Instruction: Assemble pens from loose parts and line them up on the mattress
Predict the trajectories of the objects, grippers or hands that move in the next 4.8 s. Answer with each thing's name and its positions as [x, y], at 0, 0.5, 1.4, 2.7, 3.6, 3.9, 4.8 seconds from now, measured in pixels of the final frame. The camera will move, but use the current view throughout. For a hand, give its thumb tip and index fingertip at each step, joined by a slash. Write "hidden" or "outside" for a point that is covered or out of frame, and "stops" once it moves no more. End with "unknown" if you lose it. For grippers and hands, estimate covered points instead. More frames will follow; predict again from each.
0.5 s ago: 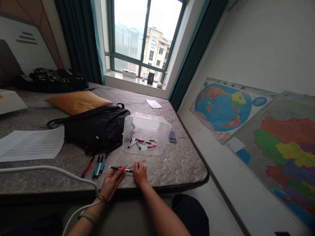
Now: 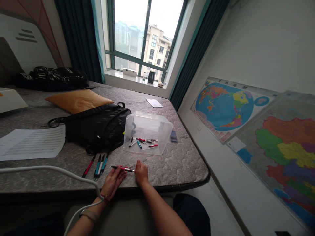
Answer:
red pen with black grip: [123, 168] [120, 170] [112, 166] [113, 165] [116, 162] stops
left hand: [122, 168]/[122, 166] [119, 166]/[119, 169] [111, 163]/[115, 159] [118, 166]/[121, 162] [119, 161]/[122, 165] stops
right hand: [140, 160]/[135, 167] [138, 161]/[134, 168] [136, 162]/[135, 168] [135, 162]/[135, 169] [158, 138]/[158, 138] [156, 139]/[155, 139] [147, 141]/[146, 141]

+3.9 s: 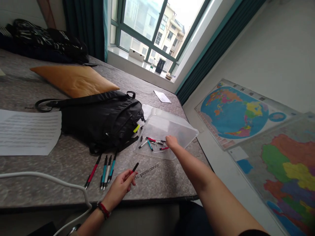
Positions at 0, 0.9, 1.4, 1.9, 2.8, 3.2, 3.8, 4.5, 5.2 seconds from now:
red pen with black grip: [132, 171] [132, 169] [137, 176] [137, 178] [140, 182] [148, 187] [172, 212] outside [168, 231]
left hand: [137, 172]/[137, 175] [138, 171]/[138, 174] [140, 179]/[142, 175] [141, 180]/[143, 177] [144, 184]/[145, 185] [150, 189]/[150, 187] [163, 213]/[157, 212] [169, 235]/[169, 231] [158, 209]/[161, 212]
right hand: [168, 141]/[167, 141] [161, 145]/[159, 144] [150, 168]/[149, 168] [150, 171]/[148, 172] [150, 173]/[155, 180] [155, 183]/[156, 184] [175, 210]/[173, 222] outside [187, 215]/[178, 220]

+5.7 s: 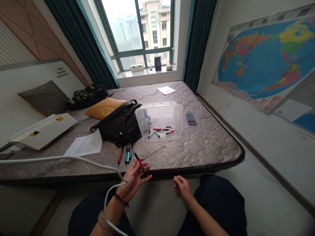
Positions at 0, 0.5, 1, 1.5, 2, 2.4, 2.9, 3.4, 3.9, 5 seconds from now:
red pen with black grip: [140, 163] [127, 162] [123, 155] stops
white pen barrel with black grip: [151, 134] [151, 134] [151, 134] [151, 134] [153, 131] [153, 135] [152, 139] [147, 142] [151, 135] [152, 135]
left hand: [140, 162]/[142, 160] [131, 158]/[128, 159] [126, 152]/[124, 153] [152, 155]/[152, 155] [156, 137]/[157, 133] [153, 133]/[153, 134] [155, 138]/[153, 138] [151, 139]/[150, 142] [153, 136]/[152, 136] [170, 134]/[169, 132]
right hand: [174, 176]/[174, 182] [152, 183]/[153, 189] [150, 183]/[151, 187] [149, 181]/[153, 188] [154, 179]/[152, 188] [154, 180]/[150, 185] [151, 186]/[152, 193] [153, 185]/[153, 192] [152, 189]/[152, 195] [153, 191]/[151, 195]

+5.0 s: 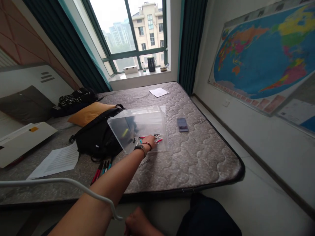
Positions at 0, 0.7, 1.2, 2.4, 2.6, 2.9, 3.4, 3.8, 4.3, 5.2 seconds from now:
red pen barrel: [159, 141] [159, 141] [151, 144] [130, 161] [132, 160] stops
left hand: [157, 144]/[156, 141] [158, 144]/[156, 143] [149, 147]/[151, 147] [127, 164]/[129, 163] [126, 164]/[128, 163] [126, 162]/[128, 162] [127, 161]/[129, 159] stops
right hand: [128, 225]/[124, 233] [129, 226]/[123, 234] [128, 219]/[125, 230] [146, 146]/[146, 145] [150, 139]/[149, 138] [148, 140]/[146, 141] [148, 140]/[146, 141] [149, 139]/[148, 140] [148, 140]/[146, 139] [124, 156]/[123, 156]

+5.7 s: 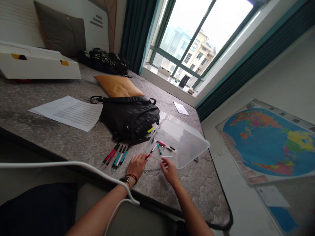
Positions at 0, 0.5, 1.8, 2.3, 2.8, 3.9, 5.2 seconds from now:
red pen barrel: [147, 157] [148, 156] [147, 156] [147, 156] [147, 157] [146, 157] [149, 168]
left hand: [147, 159]/[147, 158] [147, 160]/[146, 158] [147, 159]/[147, 159] [147, 159]/[147, 158] [146, 159]/[147, 158] [146, 160]/[145, 159] [146, 169]/[150, 167]
right hand: [161, 163]/[160, 157] [170, 149]/[168, 147] [165, 149]/[165, 149] [166, 149]/[165, 149] [148, 155]/[148, 156] [173, 179]/[171, 176] [172, 180]/[172, 177]

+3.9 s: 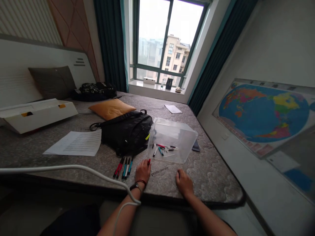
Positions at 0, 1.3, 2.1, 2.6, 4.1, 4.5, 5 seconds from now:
red pen barrel: [149, 162] [155, 171] [155, 171] [155, 170] [156, 167] stops
left hand: [150, 165]/[150, 164] [152, 172]/[156, 169] [154, 173]/[156, 169] [155, 171]/[155, 170] stops
right hand: [179, 175]/[178, 172] [179, 175]/[179, 173] [179, 176]/[179, 173] [179, 173]/[178, 172] [168, 163]/[167, 159] [164, 162]/[161, 163] [164, 174]/[162, 172]

